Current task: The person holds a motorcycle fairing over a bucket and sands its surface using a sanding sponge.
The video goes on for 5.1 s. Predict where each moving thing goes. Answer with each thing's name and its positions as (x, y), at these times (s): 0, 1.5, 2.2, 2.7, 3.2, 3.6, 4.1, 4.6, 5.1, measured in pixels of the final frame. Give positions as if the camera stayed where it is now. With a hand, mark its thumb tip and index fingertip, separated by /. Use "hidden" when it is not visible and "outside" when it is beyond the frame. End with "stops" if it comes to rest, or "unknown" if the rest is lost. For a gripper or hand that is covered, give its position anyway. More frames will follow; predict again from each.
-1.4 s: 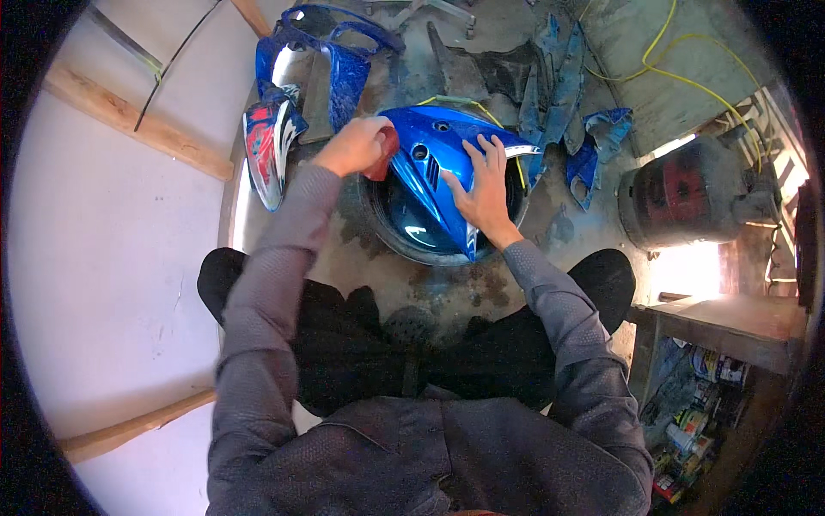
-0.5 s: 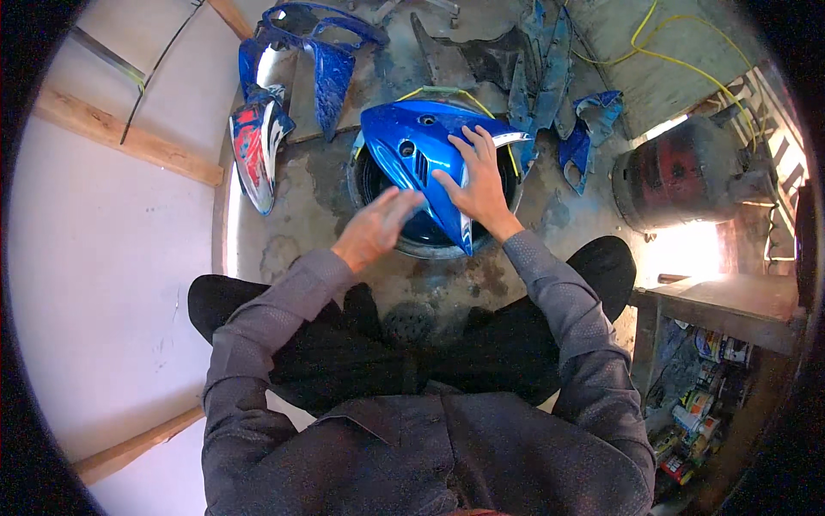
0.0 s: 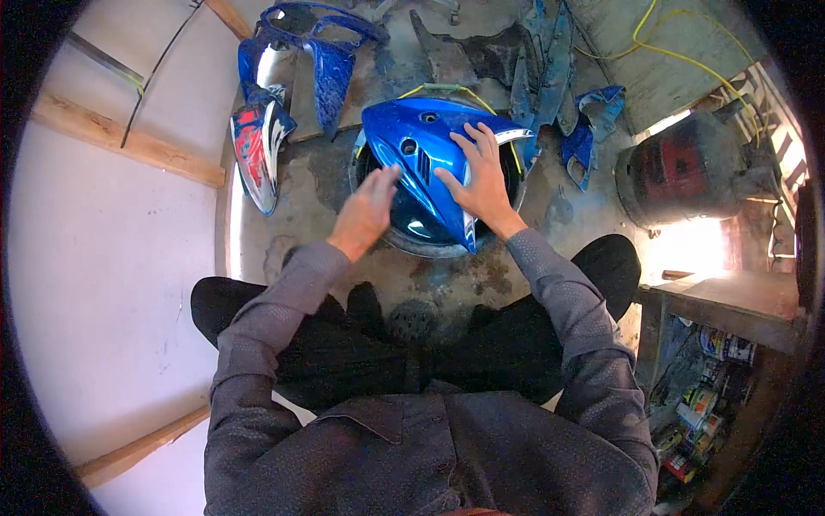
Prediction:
red and blue round sanding pad: (391, 181) (403, 180) (388, 161) (418, 190) (387, 149) (390, 155) (414, 186) (411, 179) (417, 183)
left hand: (397, 190)/(404, 171) (397, 195)/(404, 166) (387, 181)/(396, 152) (409, 192)/(417, 176) (378, 156)/(381, 139) (390, 172)/(392, 154) (404, 198)/(407, 174) (405, 194)/(411, 178) (408, 190)/(410, 175)

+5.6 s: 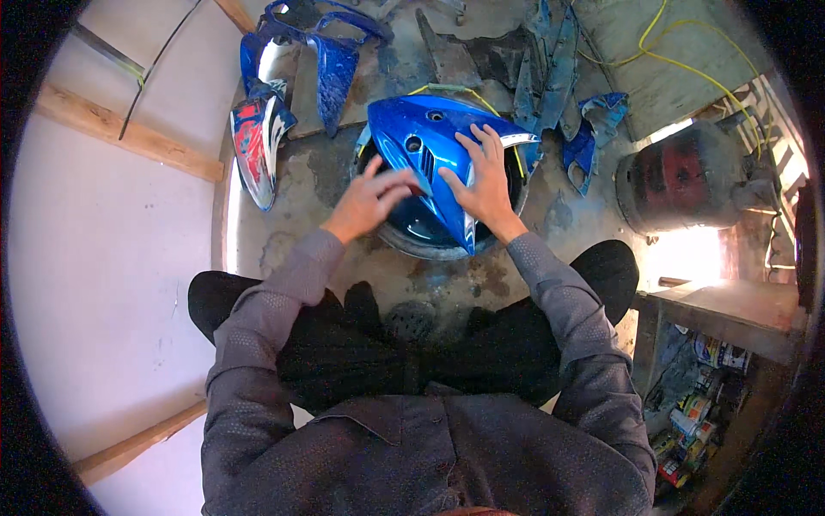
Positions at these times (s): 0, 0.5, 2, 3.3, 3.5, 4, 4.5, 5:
red and blue round sanding pad: (411, 184) (403, 176) (412, 176) (446, 229) (417, 181) (449, 238) (416, 179) (435, 207)
left hand: (411, 194)/(415, 183) (406, 190)/(411, 175) (405, 190)/(408, 175) (433, 230)/(441, 220) (411, 193)/(415, 183) (431, 240)/(439, 225) (411, 198)/(419, 183) (424, 213)/(429, 198)

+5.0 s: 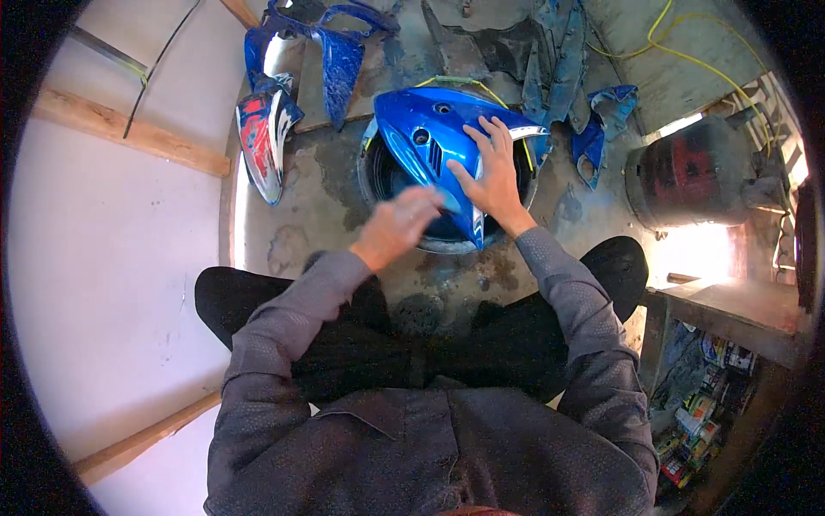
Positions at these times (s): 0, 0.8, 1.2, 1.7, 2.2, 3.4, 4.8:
red and blue round sanding pad: (442, 200) (456, 220) (456, 218) (414, 165) (405, 157) (380, 154) (434, 213)
left hand: (431, 207)/(436, 192) (439, 220)/(445, 203) (439, 222)/(447, 206) (412, 177)/(419, 163) (406, 171)/(410, 157) (382, 143)/(377, 143) (415, 221)/(422, 211)

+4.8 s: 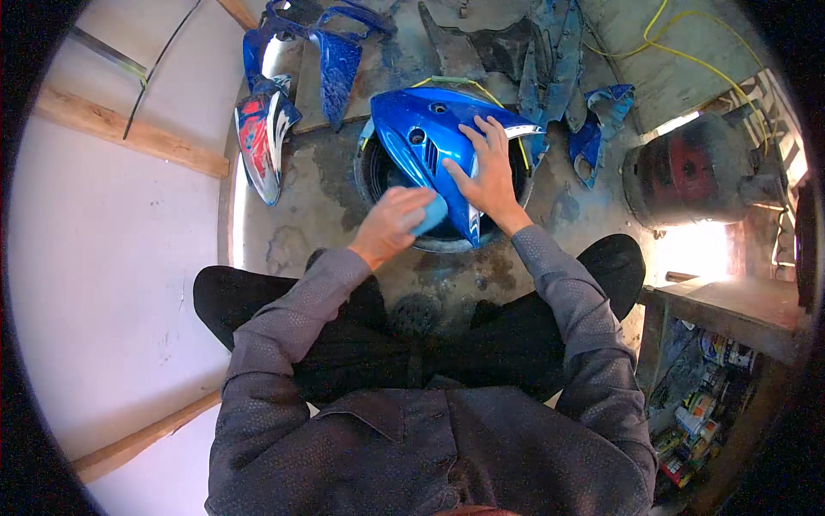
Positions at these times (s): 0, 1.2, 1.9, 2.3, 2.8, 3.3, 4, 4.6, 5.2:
red and blue round sanding pad: (431, 213) (417, 200) (409, 189) (409, 193) (432, 220) (407, 191) (411, 195) (414, 199) (435, 222)
left hand: (411, 220)/(418, 210) (407, 209)/(427, 192) (400, 198)/(417, 186) (409, 200)/(423, 183) (420, 216)/(438, 199) (402, 201)/(417, 182) (401, 203)/(420, 181) (406, 201)/(424, 181) (421, 218)/(439, 202)

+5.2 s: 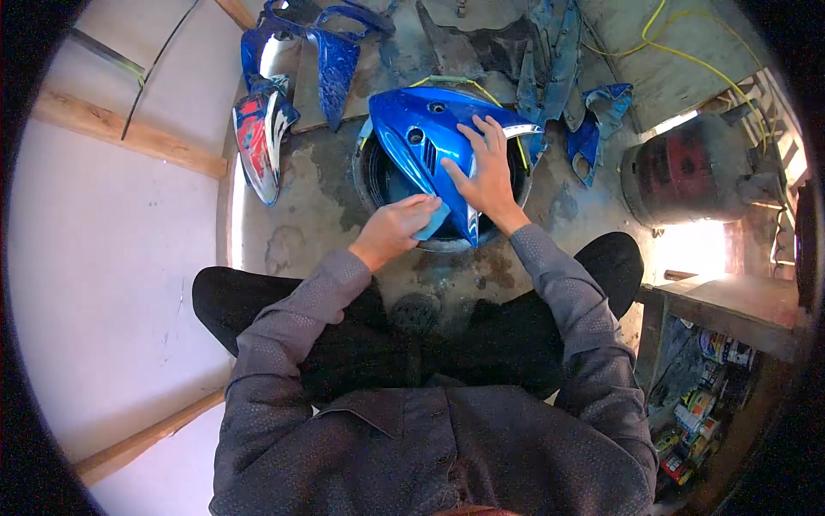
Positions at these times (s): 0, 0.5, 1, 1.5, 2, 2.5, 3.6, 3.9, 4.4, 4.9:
red and blue round sanding pad: (432, 221) (415, 195) (407, 185) (410, 191) (419, 183) (369, 160) (433, 214) (435, 211) (422, 198) (436, 211)
left hand: (418, 217)/(436, 201) (407, 196)/(424, 178) (399, 188)/(417, 168) (399, 191)/(415, 172) (419, 189)/(397, 191) (376, 145)/(378, 135) (427, 225)/(442, 207) (433, 221)/(442, 207) (431, 202)/(434, 196) (440, 210)/(439, 206)

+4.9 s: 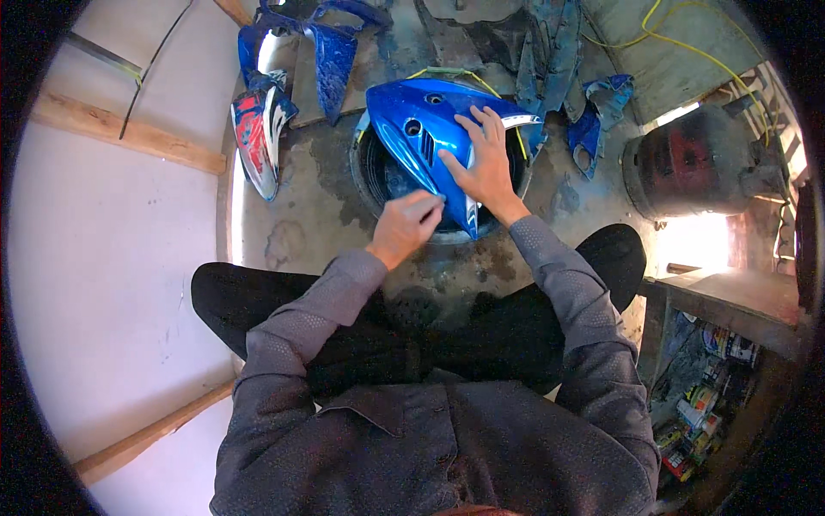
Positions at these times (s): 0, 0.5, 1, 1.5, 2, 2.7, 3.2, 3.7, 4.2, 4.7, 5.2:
red and blue round sanding pad: (436, 203) (404, 182) (436, 201) (412, 186) (437, 203) (433, 201) (406, 181) (428, 198) (400, 177) (436, 205) (417, 195)
left hand: (440, 202)/(439, 198) (414, 174)/(411, 169) (442, 204)/(442, 196) (422, 182)/(421, 177) (444, 201)/(444, 195) (437, 193)/(434, 189) (420, 178)/(418, 175) (433, 189)/(432, 184) (416, 173)/(414, 171) (440, 195)/(437, 190) (426, 182)/(425, 177)

